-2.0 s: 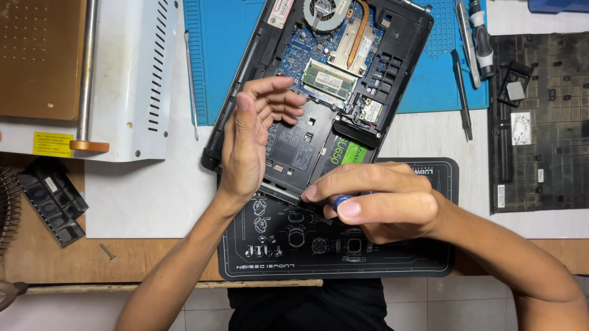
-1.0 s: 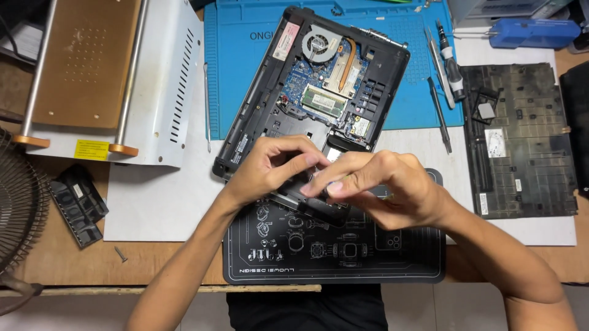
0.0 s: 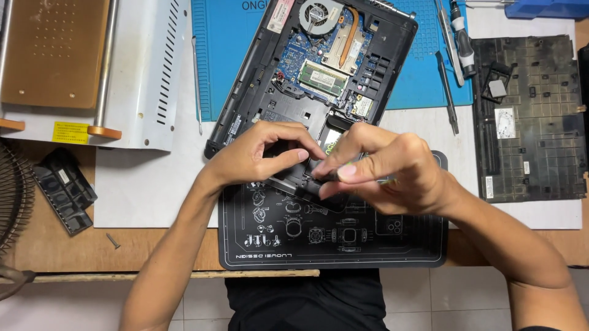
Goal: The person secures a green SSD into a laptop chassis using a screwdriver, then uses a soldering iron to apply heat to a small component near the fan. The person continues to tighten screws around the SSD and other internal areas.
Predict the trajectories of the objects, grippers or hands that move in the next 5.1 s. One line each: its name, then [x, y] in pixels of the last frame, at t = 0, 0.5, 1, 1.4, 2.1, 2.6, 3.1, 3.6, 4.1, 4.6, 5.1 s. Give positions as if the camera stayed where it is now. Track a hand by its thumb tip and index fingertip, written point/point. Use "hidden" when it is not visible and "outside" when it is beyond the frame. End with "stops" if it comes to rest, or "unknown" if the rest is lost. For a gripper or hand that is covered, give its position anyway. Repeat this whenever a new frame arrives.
black screwdriver with blue cap: [331, 175] [325, 177] [328, 196] [319, 189] [363, 108] [364, 100] [399, 86] [405, 97] [416, 126] [385, 207] [390, 206]
left hand: [311, 155]/[324, 159] [309, 161]/[322, 161] [310, 162]/[324, 162] [310, 162]/[322, 162] [310, 144]/[321, 138] [315, 130]/[317, 125] [291, 109]/[292, 102] [291, 112]/[293, 108] [298, 124]/[309, 97] [310, 125]/[326, 106] [308, 123]/[327, 104]
right hand: [334, 195]/[337, 179] [341, 182]/[329, 180] [321, 223]/[337, 206] [335, 197]/[330, 195] [365, 110]/[424, 72] [364, 98]/[434, 74] [447, 68]/[533, 69] [458, 86]/[548, 84] [464, 126]/[578, 116] [402, 213]/[383, 204] [444, 225]/[383, 206]

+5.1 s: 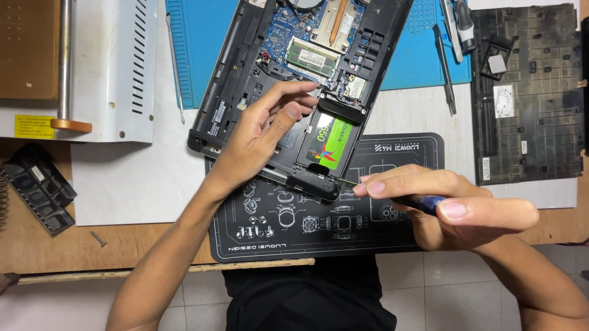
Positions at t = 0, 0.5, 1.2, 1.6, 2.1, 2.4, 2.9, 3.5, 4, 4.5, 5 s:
black screwdriver with blue cap: [387, 194] [419, 188] [420, 185] [421, 184] [422, 176] [403, 186] [384, 190] [382, 201] stops
left hand: [296, 108]/[316, 85] [333, 169]/[336, 150] [334, 173]/[338, 164] [335, 171]/[331, 164] [338, 169]/[332, 161] [342, 181]/[341, 156] [340, 174]/[342, 151] [339, 168]/[342, 153] [343, 167]/[341, 155] [345, 168]/[343, 156] [346, 162]/[344, 154]
right hand: [444, 213]/[379, 194] [443, 208]/[418, 187] [441, 197]/[425, 180] [447, 196]/[422, 177] [441, 182]/[433, 170] [428, 198]/[396, 176] [440, 206]/[372, 188] [381, 227]/[405, 198] [376, 223]/[431, 224] [376, 224]/[416, 223] [372, 219]/[403, 214]

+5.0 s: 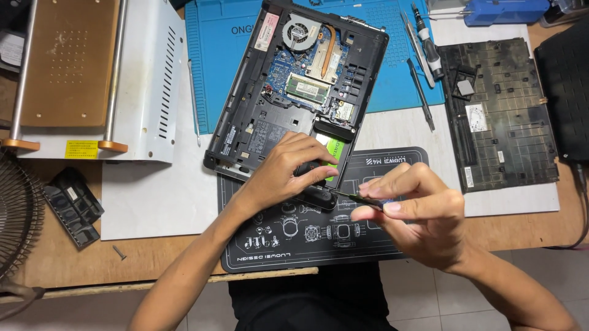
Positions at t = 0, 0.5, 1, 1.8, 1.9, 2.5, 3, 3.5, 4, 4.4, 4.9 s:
black screwdriver with blue cap: [364, 200] [358, 195] [367, 203] [368, 200] [369, 201] [422, 194] [399, 212] [412, 214] [439, 228] [446, 219] [437, 200]
left hand: [336, 175]/[335, 169] [335, 173]/[338, 168] [315, 190]/[332, 183] [319, 185]/[333, 183] [319, 185]/[334, 184] [317, 188]/[340, 179] [312, 187]/[339, 181] [314, 194]/[338, 180] [336, 193]/[335, 177] [330, 186]/[330, 183] [329, 183]/[328, 177]
right hand: [360, 221]/[383, 211] [376, 201]/[375, 201] [364, 220]/[392, 216] [366, 216]/[397, 218] [393, 224]/[383, 208] [445, 188]/[446, 182] [412, 218]/[402, 211] [457, 231]/[430, 214] [476, 239]/[453, 228] [507, 240]/[507, 217] [473, 220]/[478, 197]

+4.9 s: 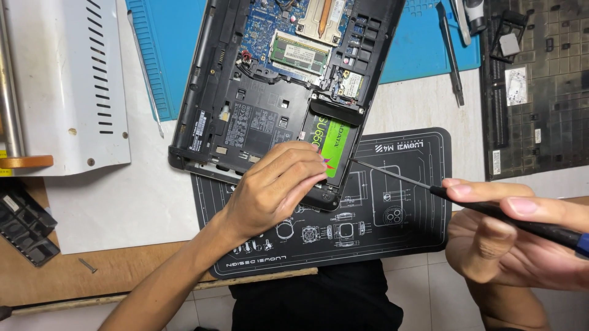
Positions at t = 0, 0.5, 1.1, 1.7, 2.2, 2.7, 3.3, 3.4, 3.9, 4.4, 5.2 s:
black screwdriver with blue cap: [456, 196] [405, 136] [483, 170] [411, 253] [363, 253] [365, 249] [362, 249] [361, 248] [417, 254] [449, 248] [451, 224]
left hand: [325, 177]/[324, 171] [322, 176]/[326, 172] [329, 175]/[327, 170] [334, 179]/[336, 172] [332, 179]/[335, 173] [336, 182]/[335, 174] [336, 179]/[335, 173] [336, 179]/[335, 173] [334, 182]/[334, 177] [336, 190]/[338, 186] [336, 188]/[337, 184]
right hand: [498, 221]/[511, 199] [374, 144]/[391, 117] [475, 188]/[464, 191] outside/[454, 299] [348, 313]/[386, 319] [354, 297]/[393, 311] [350, 296]/[388, 312] [350, 295]/[386, 310] [439, 318]/[467, 307] outside/[532, 298] outside/[535, 252]

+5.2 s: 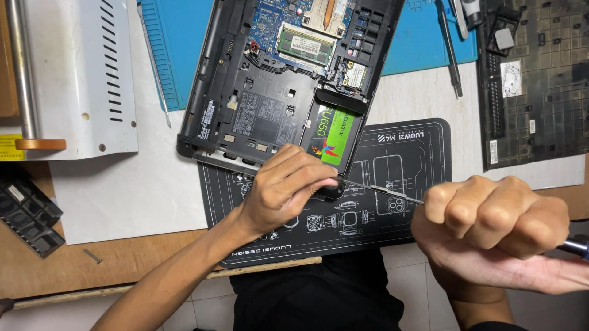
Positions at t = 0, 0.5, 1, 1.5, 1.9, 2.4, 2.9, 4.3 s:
black screwdriver with blue cap: [446, 210] [447, 189] [433, 204] [405, 204] [395, 195] [391, 209] [385, 204] [353, 191]
left hand: [335, 179]/[336, 176] [328, 168]/[330, 167] [337, 182]/[334, 162] [326, 179]/[336, 164] [328, 179]/[337, 165] [328, 176]/[337, 164] [268, 155]/[283, 136] [277, 155]/[295, 135]
right hand: outside/[526, 234] [470, 209]/[461, 214] [507, 214]/[424, 199] [416, 226]/[460, 218] [431, 205]/[387, 187] [393, 235]/[400, 205] [440, 232]/[391, 208] [384, 207]/[352, 186]

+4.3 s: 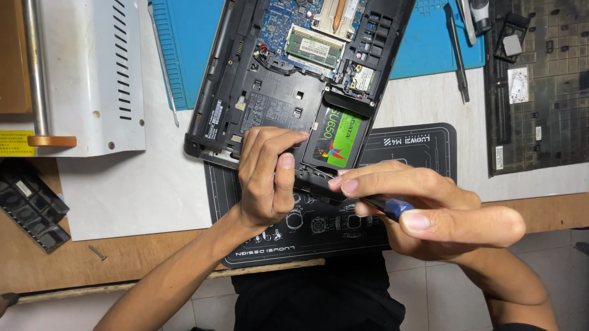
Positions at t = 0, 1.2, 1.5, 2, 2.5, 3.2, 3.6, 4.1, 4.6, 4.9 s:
black screwdriver with blue cap: [361, 195] [347, 198] [335, 192] [336, 186] [454, 77] [380, 61] [386, 35] [428, 88] stops
gray and black precision screwdriver: [479, 6] [479, 6] [479, 6] [479, 6] [479, 6] [479, 6] [479, 6] [479, 6] outside outside
left hand: [285, 157]/[303, 138] [285, 159]/[304, 139] [284, 156]/[304, 136] [284, 157]/[304, 138] [304, 163]/[317, 136] [303, 164]/[317, 138] [301, 165]/[316, 137] [304, 167]/[315, 144] [303, 160]/[310, 156] [302, 137]/[307, 139]
right hand: [391, 212]/[360, 191] [361, 225]/[371, 226] [346, 211]/[343, 217] [334, 204]/[353, 219] [493, 51]/outside [384, 51]/[451, 20] [387, 16]/outside [406, 47]/[430, 22] [464, 1]/[477, 1] outside

